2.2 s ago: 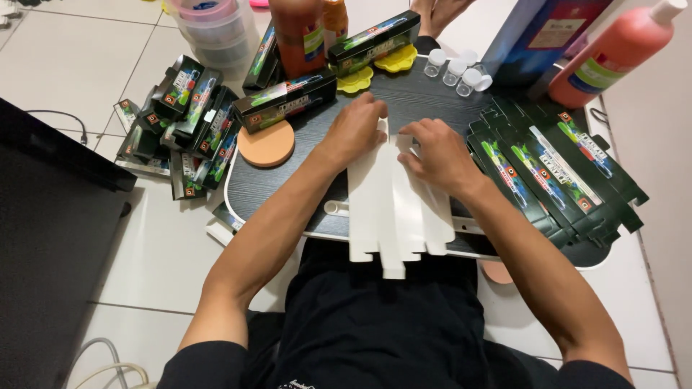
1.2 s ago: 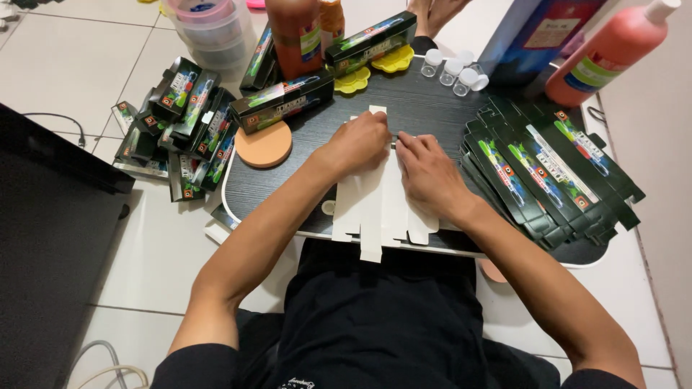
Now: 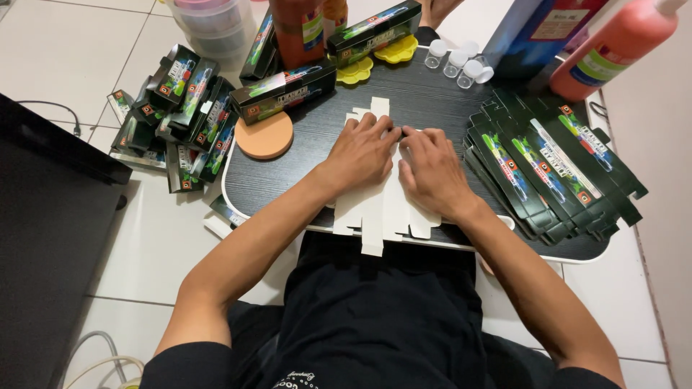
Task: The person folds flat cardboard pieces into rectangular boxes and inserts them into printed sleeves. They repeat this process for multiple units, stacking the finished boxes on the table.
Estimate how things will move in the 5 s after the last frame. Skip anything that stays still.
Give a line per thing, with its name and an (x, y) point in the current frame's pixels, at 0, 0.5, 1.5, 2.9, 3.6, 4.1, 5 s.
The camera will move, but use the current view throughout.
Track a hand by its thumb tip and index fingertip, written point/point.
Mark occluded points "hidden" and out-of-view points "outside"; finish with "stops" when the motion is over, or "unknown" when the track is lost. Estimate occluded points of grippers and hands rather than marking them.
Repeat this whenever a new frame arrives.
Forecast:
dark green printed cardboard box blank with white inside: (386, 184) (386, 185) (394, 165) (402, 186) stops
left hand: (387, 156)/(394, 139) (393, 149)/(396, 136) (375, 116)/(377, 62) (386, 134)/(383, 132) (375, 131)/(383, 127) (393, 152)/(385, 125) (393, 125)/(391, 114)
right hand: (402, 162)/(401, 146) (399, 165)/(402, 143) (401, 149)/(397, 128) (403, 155)/(389, 125) (406, 145)/(391, 129) (402, 133)/(395, 128) (397, 129)/(395, 115)

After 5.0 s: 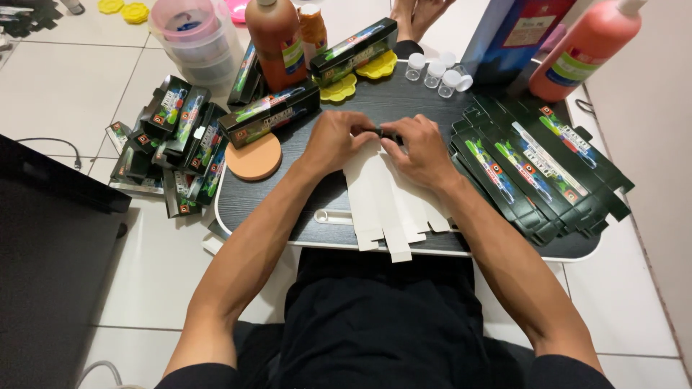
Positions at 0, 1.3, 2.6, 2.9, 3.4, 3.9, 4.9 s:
left hand: (378, 139)/(375, 129) (376, 113)/(375, 110) (355, 137)/(355, 118) (357, 145)/(357, 115) (359, 137)/(363, 130) (362, 146)/(364, 145) (365, 147)/(355, 144)
right hand: (382, 142)/(380, 129) (386, 148)/(383, 123) (383, 152)/(377, 139) (389, 129)/(386, 136) (394, 124)/(397, 117) (383, 145)/(378, 140) (381, 146)/(377, 140)

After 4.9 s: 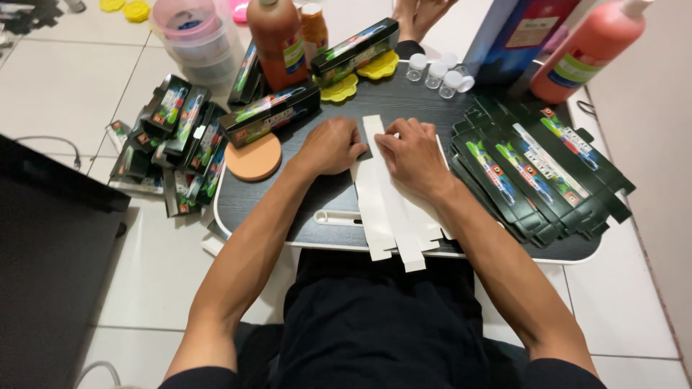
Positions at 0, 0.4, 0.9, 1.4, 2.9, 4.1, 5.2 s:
dark green printed cardboard box blank with white inside: (398, 198) (401, 199) (408, 199) (400, 189) (406, 163) (397, 177) (397, 131)
left hand: (364, 148)/(355, 145) (368, 145)/(360, 148) (378, 145)/(369, 151) (365, 135)/(363, 133) (359, 113)/(356, 107) (374, 121)/(359, 106) (378, 130)/(382, 109)
right hand: (381, 147)/(377, 141) (387, 143)/(380, 138) (386, 151)/(382, 135) (387, 151)/(380, 134) (419, 127)/(432, 99) (413, 124)/(419, 106) (435, 89)/(443, 73)

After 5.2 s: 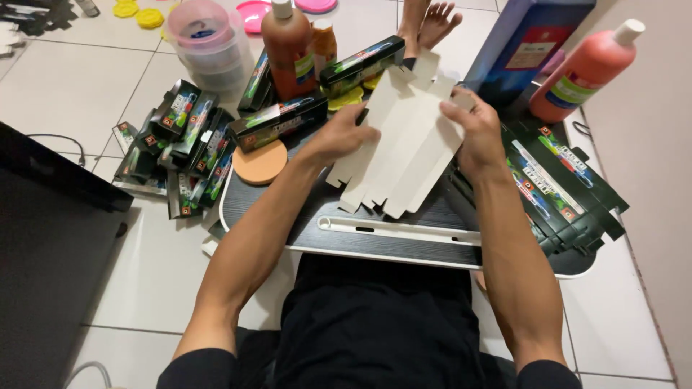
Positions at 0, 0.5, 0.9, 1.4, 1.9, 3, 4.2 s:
dark green printed cardboard box blank with white inside: (400, 143) (414, 141) (413, 145) (413, 162) (423, 170) (417, 173) (419, 178)
left hand: (382, 141)/(386, 122) (396, 152)/(396, 86) (415, 158)/(401, 90) (416, 140)/(401, 83) (410, 129)/(407, 101) (389, 109)/(400, 94) (395, 110)/(399, 108)
right hand: (438, 105)/(445, 90) (412, 131)/(424, 116) (421, 142)/(420, 100) (417, 145)/(411, 108) (425, 121)/(430, 105) (428, 114)/(427, 105) (426, 115)/(426, 107)

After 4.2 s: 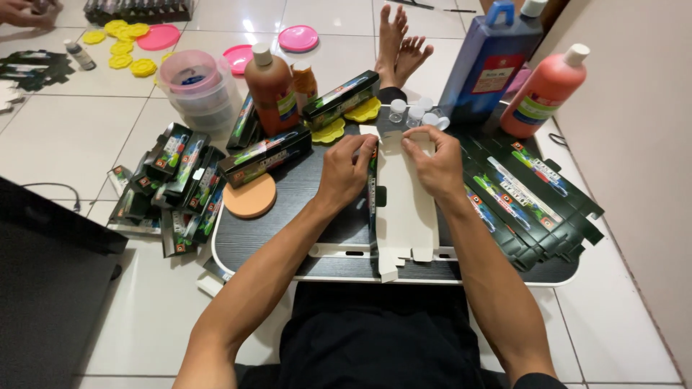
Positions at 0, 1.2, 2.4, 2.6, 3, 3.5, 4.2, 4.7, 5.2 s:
dark green printed cardboard box blank with white inside: (402, 200) (402, 210) (405, 207) (403, 200) (403, 201) (392, 170) (384, 139) (384, 132) (382, 132)
left hand: (374, 139)/(378, 137) (384, 148)/(380, 145) (380, 155)/(378, 148) (377, 150)/(374, 144) (380, 155)/(378, 144) (360, 132)/(357, 123) (350, 123)/(341, 110) (358, 128)/(350, 115) (342, 116)/(334, 106)
right hand: (404, 141)/(403, 134) (394, 150)/(392, 142) (402, 140)/(404, 135) (396, 145)/(397, 144) (395, 140)/(394, 130) (387, 167)/(394, 118) (383, 148)/(406, 147) (390, 148)/(398, 143) (385, 150)/(456, 94)

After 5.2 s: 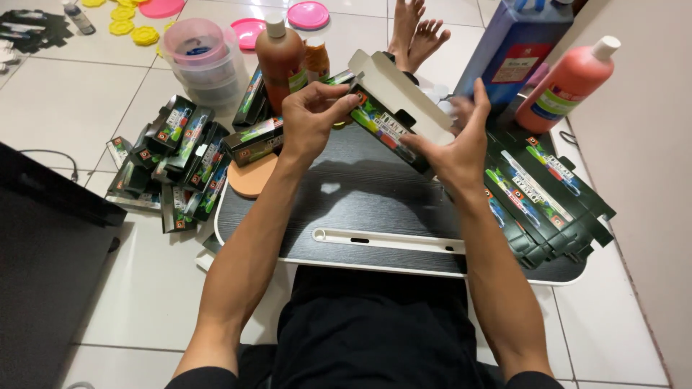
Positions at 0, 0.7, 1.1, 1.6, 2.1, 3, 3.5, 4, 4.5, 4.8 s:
dark green printed cardboard box blank with white inside: (398, 117) (399, 105) (406, 92) (423, 102) (418, 88) (436, 98) (377, 136) (390, 143) stops
left hand: (358, 97)/(349, 85) (353, 89)/(344, 82) (352, 92)/(342, 77) (406, 144)/(404, 139) (406, 140)/(404, 135) (417, 172)/(408, 126) (365, 103)/(351, 65) (390, 128)/(369, 79) (392, 142)/(371, 80) (395, 155)/(378, 86)
right hand: (400, 136)/(481, 80) (411, 138)/(473, 88) (416, 124)/(486, 77) (405, 138)/(421, 129) (408, 132)/(413, 137) (397, 141)/(407, 145) (387, 195)/(387, 202) (389, 101)/(408, 77) (403, 105)/(400, 89) (411, 104)/(399, 83)

